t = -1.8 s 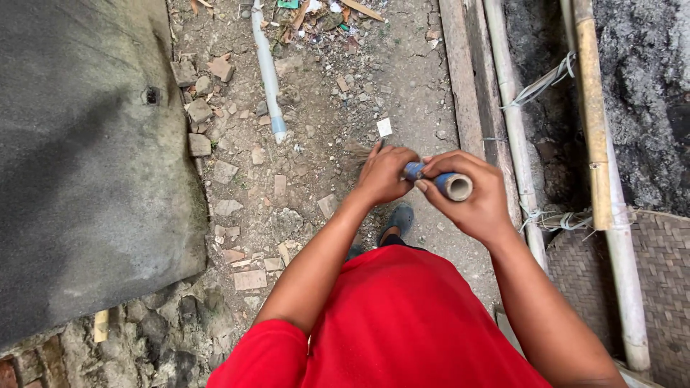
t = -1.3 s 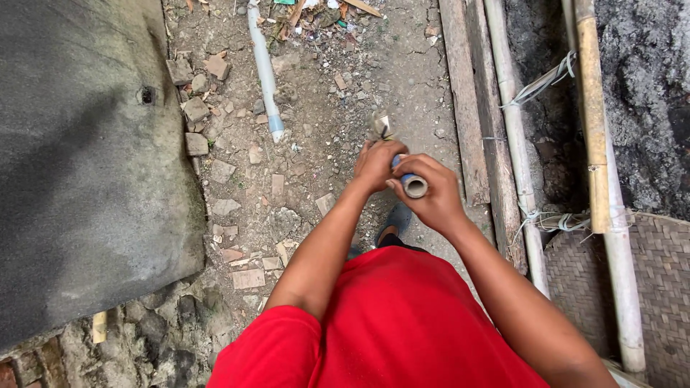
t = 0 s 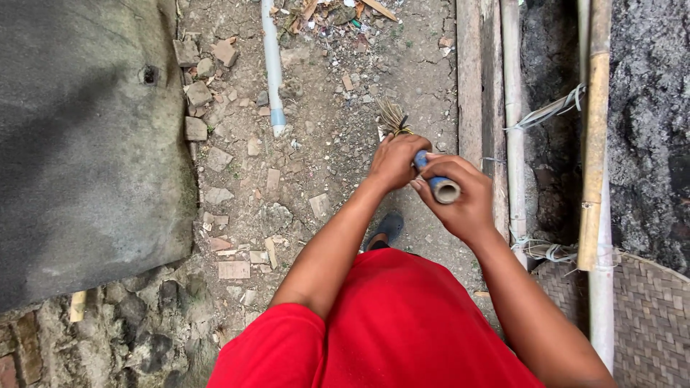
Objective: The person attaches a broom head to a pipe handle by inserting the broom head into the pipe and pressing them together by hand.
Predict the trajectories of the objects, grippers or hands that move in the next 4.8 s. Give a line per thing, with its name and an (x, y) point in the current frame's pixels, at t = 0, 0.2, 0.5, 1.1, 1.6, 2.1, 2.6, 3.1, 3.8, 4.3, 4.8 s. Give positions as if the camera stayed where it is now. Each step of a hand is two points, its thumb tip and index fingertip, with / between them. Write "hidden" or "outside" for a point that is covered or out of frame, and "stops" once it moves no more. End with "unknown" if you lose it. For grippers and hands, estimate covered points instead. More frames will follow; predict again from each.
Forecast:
stick broom with blue pipe handle: (420, 160) (400, 156) (371, 173) (404, 163) (433, 107) (364, 94) (353, 44) (384, 4) (323, 37) outside outside
left hand: (421, 163)/(428, 149) (400, 163)/(406, 148) (380, 180)/(375, 163) (394, 170)/(401, 152) (428, 114)/(436, 97) (373, 114)/(369, 96) (358, 77)/(358, 51) (389, 36)/(396, 15) (327, 69)/(331, 52) (354, 32)/(360, 10) (369, 6)/outside
right hand: (415, 184)/(426, 176) (395, 178)/(405, 167) (377, 199)/(380, 189) (420, 183)/(427, 174) (434, 117)/(445, 105) (363, 105)/(368, 94) (355, 34)/(361, 20) outside (326, 20)/(330, 7) outside outside

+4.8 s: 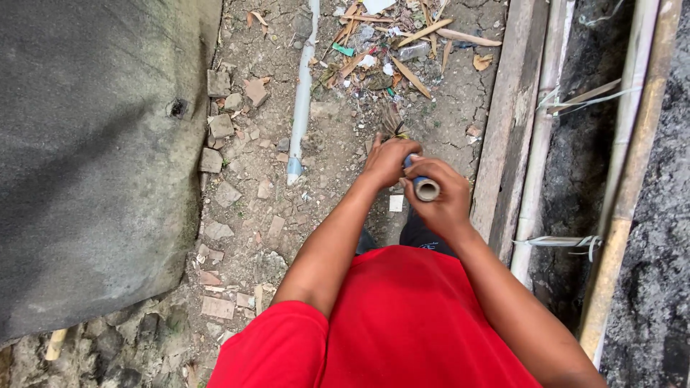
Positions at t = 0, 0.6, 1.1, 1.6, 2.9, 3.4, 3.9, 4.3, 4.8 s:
stick broom with blue pipe handle: (410, 162) (372, 150) (424, 102) (414, 117) (419, 126) (408, 131) (386, 135) (393, 152) (459, 78)
left hand: (411, 167)/(418, 153) (365, 160)/(369, 145) (417, 121)/(418, 97) (418, 139)/(414, 112) (424, 143)/(416, 120) (410, 154)/(400, 141) (389, 146)/(379, 130) (397, 170)/(386, 150) (449, 109)/(446, 81)
right hand: (404, 182)/(410, 175) (390, 165)/(393, 156) (441, 103)/(450, 91) (427, 123)/(431, 109) (442, 128)/(437, 113) (432, 102)/(432, 89) (415, 144)/(414, 132) (421, 149)/(422, 136) (498, 60)/(510, 41)

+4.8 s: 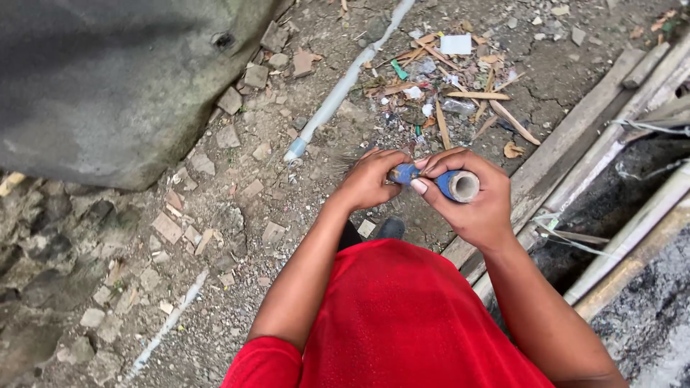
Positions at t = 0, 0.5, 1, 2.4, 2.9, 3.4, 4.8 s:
stick broom with blue pipe handle: (402, 174) (473, 154) (477, 115) (449, 196) (423, 210) (374, 281) (287, 345)
left hand: (397, 191)/(408, 166) (457, 175)/(476, 154) (463, 147)/(480, 131) (432, 203)/(448, 208) (409, 195)/(426, 208) (365, 268)/(375, 287) (297, 330)/(313, 350)
right hand: (418, 184)/(432, 175) (490, 153)/(508, 149) (494, 92)/(511, 92) (456, 173)/(465, 181) (422, 233)/(428, 245) (356, 289)/(358, 304) (281, 345)/(275, 366)

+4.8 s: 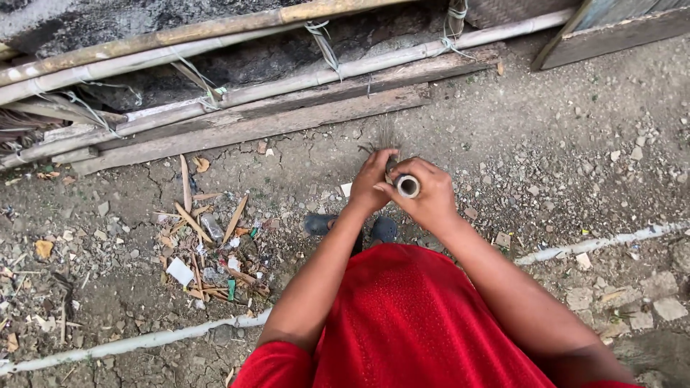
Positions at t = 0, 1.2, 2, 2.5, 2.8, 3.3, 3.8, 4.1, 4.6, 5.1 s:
stick broom with blue pipe handle: (397, 177) (485, 179) (453, 163) (461, 206) (484, 180) (466, 163) (470, 188) (469, 185) (478, 123) (492, 100)
left hand: (397, 176)/(394, 151) (479, 184)/(492, 170) (442, 176)/(460, 158) (475, 210)/(485, 211) (466, 191)/(482, 186) (451, 173)/(465, 165) (480, 204)/(493, 205) (470, 191)/(487, 188) (463, 138)/(480, 133) (471, 112)/(489, 109)
right hand: (379, 187)/(396, 175) (472, 154)/(487, 157) (444, 161)/(459, 160) (460, 174)/(476, 184) (467, 164)/(487, 167) (463, 156)/(477, 156) (481, 153)/(497, 161) (476, 151)/(490, 155) (464, 114)/(484, 112) (496, 88)/(509, 89)

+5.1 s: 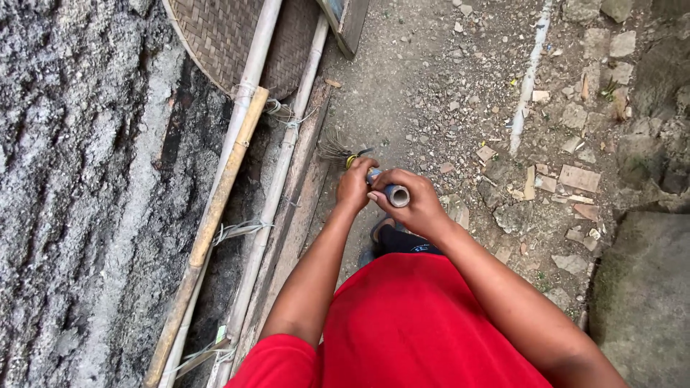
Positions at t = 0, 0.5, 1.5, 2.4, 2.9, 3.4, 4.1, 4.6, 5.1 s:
stick broom with blue pipe handle: (374, 177) (417, 164) (387, 123) (488, 128) (520, 105) (426, 41) (455, 46) (470, 31) (402, 21)
left hand: (371, 179)/(376, 164) (418, 161)/(421, 148) (385, 136)/(386, 118) (470, 134)/(483, 106) (503, 113)/(508, 102) (415, 69)/(423, 54) (446, 77)/(453, 66) (457, 67)/(471, 57) (394, 46)/(401, 37)
right hand: (372, 198)/(379, 188) (402, 161)/(413, 155) (388, 116)/(394, 106) (489, 105)/(496, 99) (516, 70)/(528, 67) (432, 29)/(442, 22) (458, 22)/(468, 18) (472, 1)/outside (404, 6)/outside

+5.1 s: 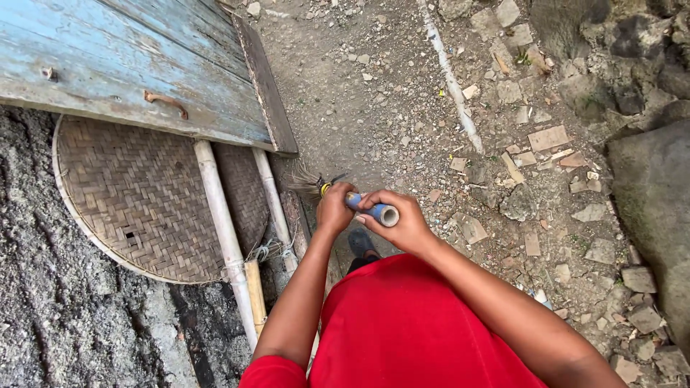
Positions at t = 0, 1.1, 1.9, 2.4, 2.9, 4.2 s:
stick broom with blue pipe handle: (355, 200) (429, 213) (337, 184) (406, 187) (426, 187) (397, 169)
left hand: (353, 202)/(354, 191) (426, 204)/(432, 190) (341, 189)/(340, 176) (411, 190)/(414, 179) (430, 196)/(436, 180) (405, 178)/(407, 166)
right hand: (361, 220)/(367, 208) (404, 218)/(420, 210) (336, 197)/(342, 186) (392, 199)/(402, 191) (408, 200)/(425, 196) (375, 183)/(389, 175)

